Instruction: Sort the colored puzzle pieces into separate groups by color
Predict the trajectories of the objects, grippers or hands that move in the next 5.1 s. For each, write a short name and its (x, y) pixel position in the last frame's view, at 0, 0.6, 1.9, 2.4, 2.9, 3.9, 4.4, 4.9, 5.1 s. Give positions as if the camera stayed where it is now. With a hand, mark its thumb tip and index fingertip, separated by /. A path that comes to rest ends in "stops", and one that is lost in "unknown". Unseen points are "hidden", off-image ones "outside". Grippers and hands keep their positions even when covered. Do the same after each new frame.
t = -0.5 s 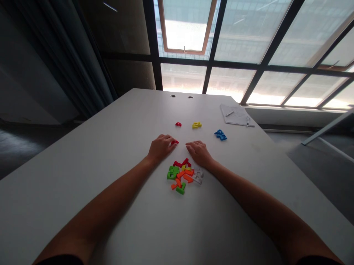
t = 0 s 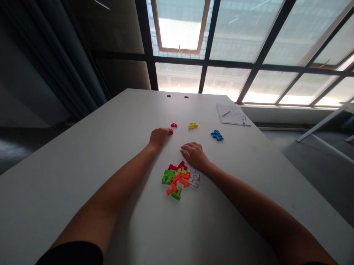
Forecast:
red puzzle piece: (182, 166) (182, 166) (182, 138) (177, 130) stops
red puzzle piece: (173, 167) (173, 167) (173, 167) (173, 167) (173, 167) (178, 139) (179, 134) stops
left hand: (170, 132)/(170, 133) (169, 128)/(171, 126) (169, 143)/(172, 142) stops
right hand: (181, 150)/(180, 150) (181, 150)/(180, 152) (184, 144)/(183, 132) (176, 133)/(177, 122) (182, 142)/(178, 137) (182, 144)/(178, 141) (182, 141)/(178, 136) (181, 138)/(175, 134) (182, 138)/(176, 135)

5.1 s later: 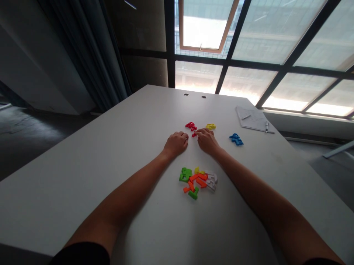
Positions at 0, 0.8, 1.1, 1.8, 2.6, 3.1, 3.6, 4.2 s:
green puzzle piece: (187, 171) (187, 171) (187, 171) (187, 171) (210, 140) (197, 143) (193, 140) (194, 140)
green puzzle piece: hidden hidden hidden hidden (186, 173) (186, 173) (186, 173) (189, 165)
left hand: (186, 140)/(188, 139) (186, 140)/(187, 140) (186, 140)/(187, 139) (186, 140)/(188, 139) (186, 141)/(187, 140) (186, 141)/(188, 139) (188, 140)/(191, 136) (188, 143)/(195, 141)
right hand: (199, 137)/(193, 133) (193, 131)/(193, 131) (192, 130)/(194, 131) (196, 170)/(189, 171) (212, 145)/(208, 143) (205, 150)/(199, 142) (203, 152)/(196, 147) (195, 169)/(190, 171)

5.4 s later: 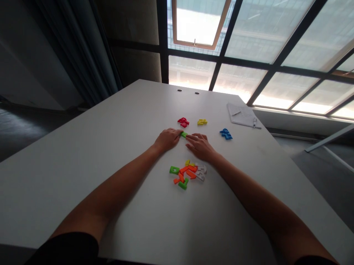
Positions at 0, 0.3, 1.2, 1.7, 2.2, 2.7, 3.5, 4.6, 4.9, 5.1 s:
green puzzle piece: (175, 170) (175, 170) (185, 147) (195, 138) (187, 130) (185, 132) stops
yellow puzzle piece: (189, 163) (189, 163) (189, 163) (189, 163) (189, 163) (189, 163) (189, 163) (205, 137) (206, 136) (206, 134)
right hand: (186, 144)/(184, 137) (186, 146)/(182, 140) (188, 150)/(187, 150) (196, 139)/(195, 139) (193, 134)/(189, 130) (190, 137)/(185, 132) (196, 160)/(193, 162) (209, 141)/(207, 138) (208, 141)/(206, 136) (207, 138)/(205, 136)

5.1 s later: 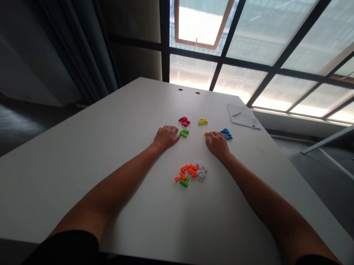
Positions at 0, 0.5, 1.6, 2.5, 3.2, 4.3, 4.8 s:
yellow puzzle piece: (206, 134) (208, 129) (209, 128) (208, 125) stops
orange puzzle piece: (194, 167) (194, 167) (194, 167) (194, 167) (194, 167) (199, 150) (204, 136)
right hand: (207, 138)/(206, 135) (210, 130)/(208, 127) (210, 125)/(212, 126) (210, 128)/(209, 128) (208, 127)/(208, 123) (204, 153)/(198, 151) (205, 143)/(206, 133)

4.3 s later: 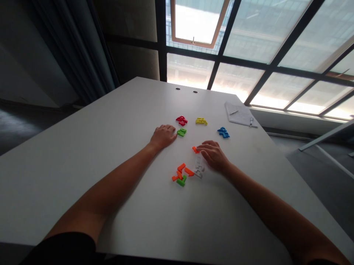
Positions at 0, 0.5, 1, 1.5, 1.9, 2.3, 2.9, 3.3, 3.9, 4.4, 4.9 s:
orange puzzle piece: (196, 149) (201, 134) stops
orange puzzle piece: (181, 167) (181, 167) (181, 167) (183, 161) (206, 141) (209, 137) (204, 133) stops
orange puzzle piece: (189, 172) (189, 172) (189, 172) (189, 172) (189, 172) (189, 172) (189, 172) (189, 172) (188, 171) (200, 146) (207, 142)
right hand: (201, 152)/(195, 150) (202, 142)/(203, 131) (201, 147)/(197, 139) (189, 167)/(183, 163) (211, 143)/(207, 143) (211, 142)/(209, 138) (203, 138)/(203, 132) (206, 138)/(203, 132) (190, 171)/(188, 172) (202, 146)/(198, 146) (207, 144)/(208, 142)

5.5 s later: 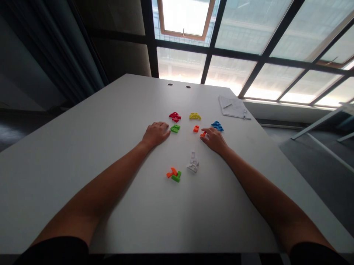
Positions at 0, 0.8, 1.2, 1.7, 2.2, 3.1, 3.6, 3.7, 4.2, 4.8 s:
orange puzzle piece: (203, 135) (202, 133) (201, 130) (199, 129) stops
orange T-shaped puzzle piece: (172, 172) (172, 172) (172, 172) (172, 172) (172, 172) (184, 146) (199, 134) stops
right hand: (202, 137)/(201, 132) (204, 135)/(202, 130) (203, 135)/(201, 134) (203, 135)/(200, 130) (202, 136)/(198, 130) (188, 149)/(182, 148) (201, 136)/(198, 134) (202, 136)/(199, 132) (203, 135)/(200, 130) (203, 135)/(201, 128)

